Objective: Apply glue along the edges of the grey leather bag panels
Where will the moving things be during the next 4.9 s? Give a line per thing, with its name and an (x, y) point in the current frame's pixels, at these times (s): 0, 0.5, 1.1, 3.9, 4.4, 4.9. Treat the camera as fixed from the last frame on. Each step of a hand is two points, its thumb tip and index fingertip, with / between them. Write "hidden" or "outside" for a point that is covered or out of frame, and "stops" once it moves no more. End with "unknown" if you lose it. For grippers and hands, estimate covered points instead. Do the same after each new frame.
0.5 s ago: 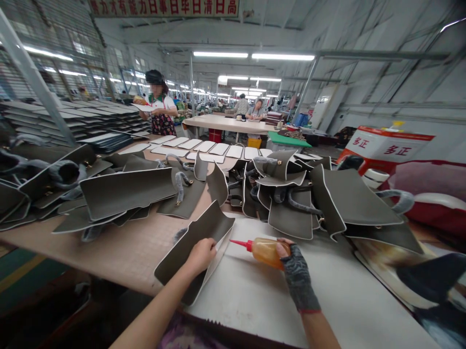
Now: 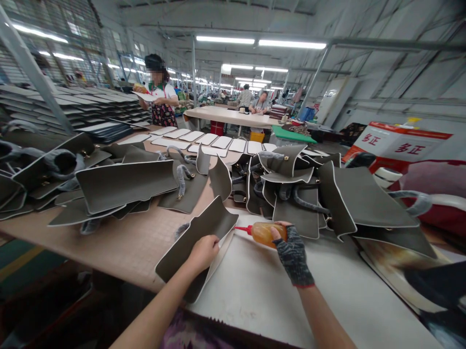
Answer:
glue squeeze bottle with red nozzle: (267, 234) (264, 239) (257, 261) hidden hidden (284, 264)
grey leather bag panel: (195, 247) (196, 246) (196, 247) (330, 157) stops
grey leather bag panel: (127, 185) (127, 185) (127, 185) (127, 185) (123, 186) (183, 209)
left hand: (215, 246)/(221, 249) (217, 246)/(221, 248) (217, 247)/(221, 248) (158, 192)/(163, 190) (128, 198)/(132, 201) (140, 203)/(151, 200)
right hand: (275, 229)/(278, 224) (272, 233)/(275, 229) (268, 254)/(269, 250) unknown

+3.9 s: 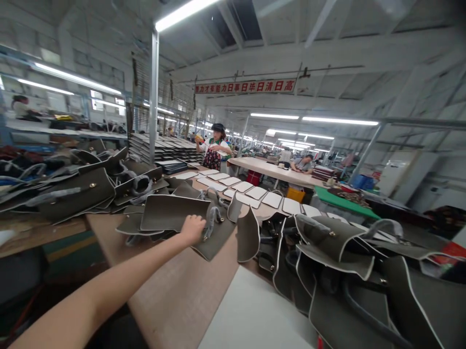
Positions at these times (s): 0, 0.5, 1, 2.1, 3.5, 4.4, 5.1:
glue squeeze bottle with red nozzle: hidden hidden outside outside (298, 326) (295, 336) outside
grey leather bag panel: (173, 213) (174, 212) (211, 251) (188, 298) (207, 319) (207, 317) (210, 315)
grey leather bag panel: hidden hidden (177, 299) (188, 271) stops
left hand: (196, 227)/(199, 225) (174, 224)/(175, 227) (183, 232)/(190, 233) (206, 314)/(208, 310) (237, 308)/(243, 311) (239, 311)/(243, 311) (240, 312)/(244, 312)

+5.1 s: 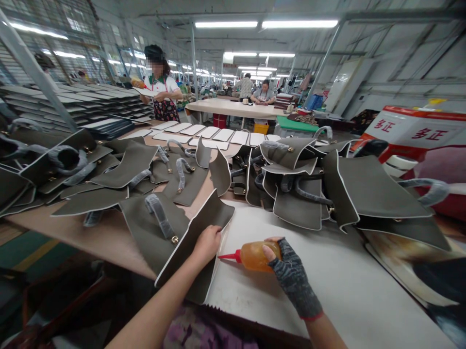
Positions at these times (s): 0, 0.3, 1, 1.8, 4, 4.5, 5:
glue squeeze bottle with red nozzle: (257, 256) (257, 271) (291, 251) (284, 253) hidden hidden hidden
grey leather bag panel: (197, 244) (196, 244) (197, 244) (197, 244) (234, 154) stops
grey leather bag panel: (186, 185) (186, 185) (186, 185) (186, 185) (186, 185) (171, 169) (158, 201)
left hand: (220, 233)/(223, 231) (220, 233)/(224, 231) (221, 236)/(226, 236) (226, 232)/(230, 225) (197, 201)/(191, 191) (181, 173)/(183, 176) (197, 164)/(198, 172)
right hand: (267, 247)/(269, 244) (267, 261)/(268, 257) (300, 255)/(282, 246) (293, 250)/(280, 246) unknown

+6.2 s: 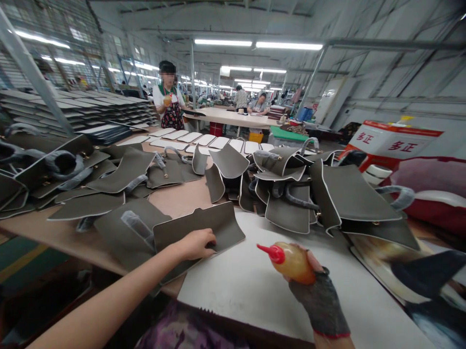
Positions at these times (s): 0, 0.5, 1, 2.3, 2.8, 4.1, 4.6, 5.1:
glue squeeze bottle with red nozzle: (291, 262) (279, 255) (272, 238) (260, 274) (253, 290) (288, 280) (301, 261) hidden
grey leather bag panel: (199, 237) (201, 248) (201, 245) (203, 247) (203, 247) (212, 253) (254, 188) (347, 162)
left hand: (212, 253)/(215, 249) (222, 243)/(227, 247) (223, 243)/(229, 246) (224, 244)/(231, 247) (225, 244)/(231, 247) (192, 245)/(202, 229) (241, 180)/(235, 165) (334, 162)/(327, 148)
right hand: (303, 254)/(296, 246) (291, 249)/(293, 246) (279, 232)/(283, 230) (269, 264)/(271, 262) (264, 276)/(266, 274) (297, 264)/(278, 260) (307, 261)/(286, 254) unknown

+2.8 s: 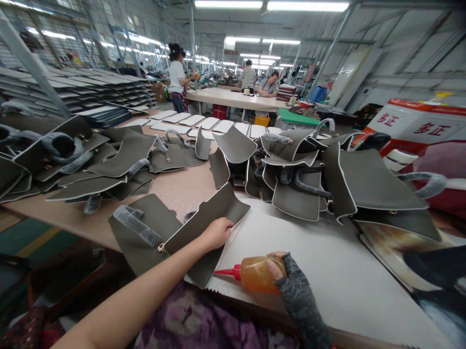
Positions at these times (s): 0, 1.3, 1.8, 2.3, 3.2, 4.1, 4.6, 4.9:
glue squeeze bottle with red nozzle: (259, 274) (296, 266) (309, 247) hidden hidden (295, 248) stops
grey leather bag panel: (208, 231) (216, 237) (264, 172) (372, 143) (340, 159) stops
grey leather bag panel: (144, 232) (144, 232) (144, 232) (144, 232) (122, 247) (211, 237) (211, 234) (208, 235)
left hand: (230, 229)/(236, 231) (196, 229)/(206, 214) (252, 162)/(243, 145) (361, 141)/(353, 126) (166, 258)/(175, 241) (212, 263)/(218, 249) (218, 253)/(221, 250) (221, 243)/(229, 238)
right hand: (272, 261)/(272, 259) (306, 250)/(286, 247) (316, 247)/(293, 240) unknown

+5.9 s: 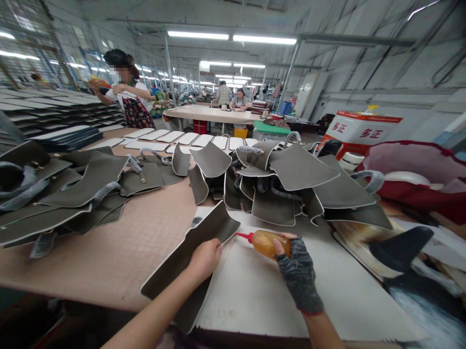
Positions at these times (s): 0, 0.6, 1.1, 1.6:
glue squeeze bottle with red nozzle: (269, 244) (267, 253) (264, 268) (258, 295)
right hand: (278, 242)/(281, 237) (277, 248)/(280, 244) (274, 263)/(277, 259) (268, 285)/(270, 281)

